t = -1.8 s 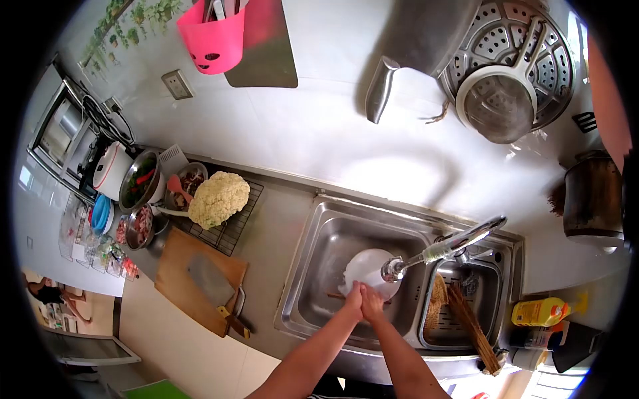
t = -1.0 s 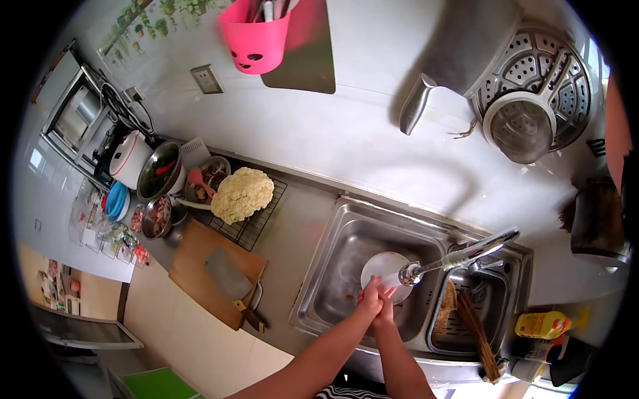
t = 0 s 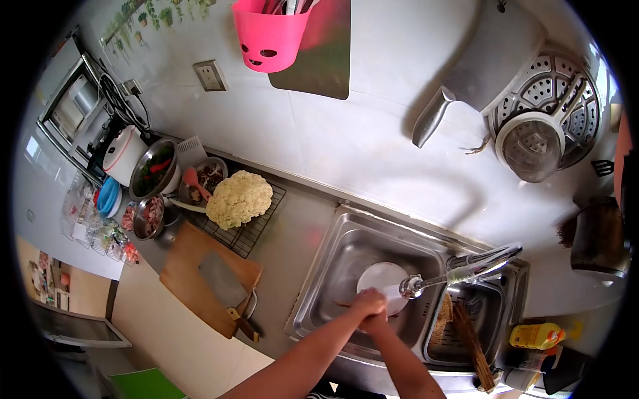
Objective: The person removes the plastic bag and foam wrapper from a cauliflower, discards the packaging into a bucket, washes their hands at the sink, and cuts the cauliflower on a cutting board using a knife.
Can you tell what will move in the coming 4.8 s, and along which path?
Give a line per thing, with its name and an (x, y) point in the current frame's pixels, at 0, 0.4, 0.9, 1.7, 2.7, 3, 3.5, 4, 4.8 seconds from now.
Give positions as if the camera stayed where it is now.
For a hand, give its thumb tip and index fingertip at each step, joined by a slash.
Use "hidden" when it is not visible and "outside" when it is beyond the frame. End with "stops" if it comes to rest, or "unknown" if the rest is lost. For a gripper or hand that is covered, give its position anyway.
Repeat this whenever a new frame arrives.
left hand: (382, 305)/(376, 302) (381, 281)/(391, 285) (387, 305)/(383, 300) (375, 277)/(386, 275) (383, 285)/(374, 274) (386, 287)/(377, 271) (377, 286)/(383, 285) (375, 276)/(388, 276) (397, 309)/(389, 300)
right hand: (355, 313)/(356, 295) (393, 286)/(388, 281) (367, 302)/(361, 300) (389, 270)/(381, 278) (368, 298)/(369, 282) (367, 303)/(369, 291) (388, 290)/(377, 287) (364, 281)/(368, 272) (446, 308)/(454, 295)

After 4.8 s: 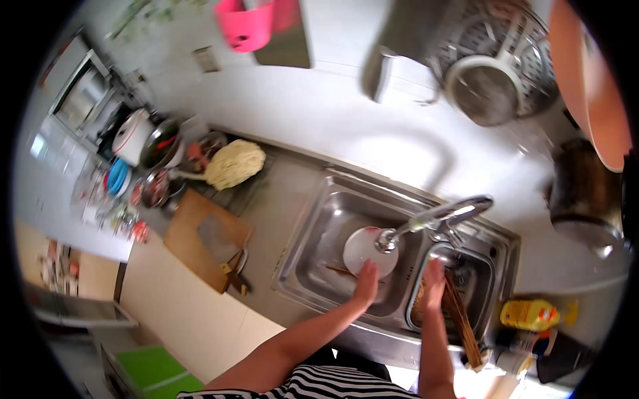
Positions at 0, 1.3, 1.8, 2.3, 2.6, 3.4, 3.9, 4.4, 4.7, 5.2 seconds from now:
cauliflower head: (235, 165) (235, 165) (235, 165) (233, 165) (238, 156) (193, 214) (185, 213) (178, 207) (177, 208) (172, 208)
cleaver with wooden handle: (219, 244) (219, 244) (220, 239) (228, 254) (221, 267) (203, 222) (170, 202) (179, 201) (185, 195) (201, 210)
left hand: (376, 267)/(370, 260) (191, 276)/(189, 264) (187, 223)/(182, 204) (229, 186)/(232, 148) (228, 166)/(232, 142) (170, 212)/(180, 212) (172, 209)/(180, 208) (171, 211)/(179, 203) (171, 211)/(178, 202) (161, 227)/(168, 226)
right hand: (426, 269)/(436, 259) (224, 279)/(225, 266) (220, 275)/(227, 262) (211, 287)/(221, 282) (200, 295)/(211, 293) (193, 253)/(200, 251) (161, 228)/(163, 220) (165, 223)/(169, 219) (170, 220)/(174, 225) (187, 240)/(192, 242)

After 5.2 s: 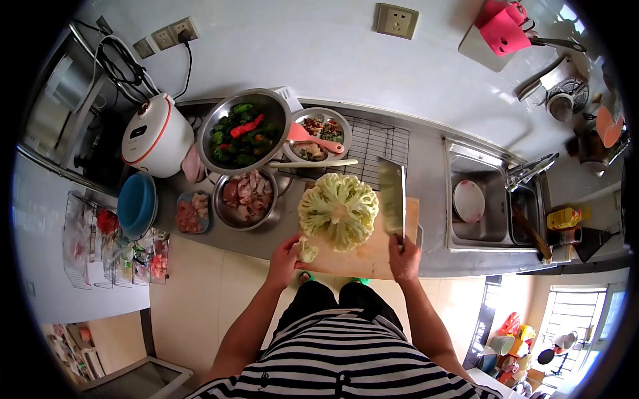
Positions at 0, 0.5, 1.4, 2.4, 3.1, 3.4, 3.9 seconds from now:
cleaver with wooden handle: (392, 198) (410, 212) (413, 211) (387, 186) (375, 190) (393, 195) (385, 193)
left hand: (298, 246)/(301, 240) (357, 248)/(359, 234) (343, 229)/(349, 202) (343, 231)/(345, 203) (342, 229)/(343, 201) (345, 232)/(338, 205) (344, 228)/(338, 204)
right hand: (393, 238)/(394, 238) (404, 250)/(417, 234) (404, 241)/(411, 227) (379, 226)/(376, 227) (370, 225)/(370, 228) (378, 231)/(376, 235) (367, 225)/(371, 213)

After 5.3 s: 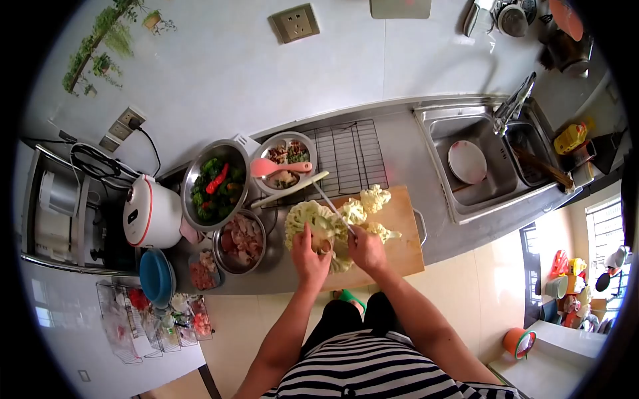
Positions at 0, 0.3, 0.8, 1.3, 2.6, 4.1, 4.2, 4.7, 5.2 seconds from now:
cauliflower head: (316, 231) (314, 234) (310, 231) (315, 232) (305, 241) (303, 240) (303, 240) (305, 236) (305, 233)
cleaver with wooden handle: (332, 206) (352, 203) (337, 206) (354, 203) (292, 209) (309, 204) (307, 203) (327, 207) (318, 208)
left hand: (328, 247)/(307, 223) (328, 244)/(305, 225) (330, 244)/(304, 223) (329, 242)/(308, 224) (322, 260)/(318, 241) (317, 256)/(304, 242) (317, 253)/(304, 239) (315, 248)/(299, 235) (316, 243)/(298, 233)
right hand: (350, 234)/(352, 230) (352, 243)/(355, 257) (342, 244)/(344, 244) (360, 238)/(365, 239) (325, 230)/(334, 230) (324, 238)/(329, 239) (324, 236)/(330, 238) (333, 245)/(336, 255) (328, 246)/(334, 251)

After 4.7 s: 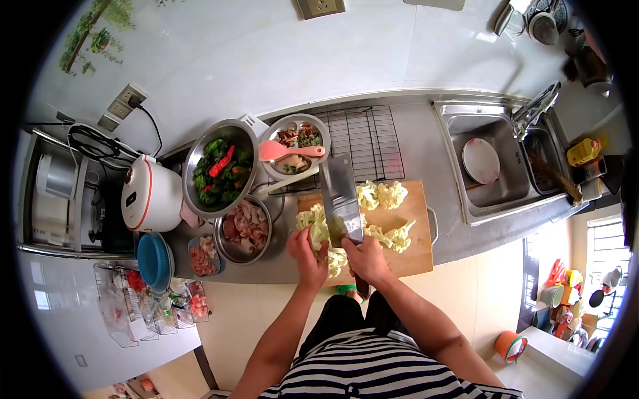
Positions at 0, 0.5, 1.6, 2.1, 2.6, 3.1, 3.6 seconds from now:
cauliflower head: (316, 229) (315, 226) (310, 237) (304, 231) (299, 229) (302, 228) (308, 232)
cleaver with wooden handle: (340, 199) (330, 200) (344, 196) (326, 212) (311, 214) (314, 210) (319, 207)
left hand: (325, 242)/(309, 228) (326, 238)/(308, 226) (295, 248)/(280, 238) (306, 243)/(292, 238) (303, 243)/(290, 239) (304, 242)/(289, 234) (314, 250)/(297, 234)
right hand: (345, 241)/(347, 251) (339, 241)/(344, 247) (356, 240)/(359, 239) (336, 255)/(338, 253) (325, 251)/(327, 248) (331, 249)/(332, 249) (338, 245)/(342, 245)

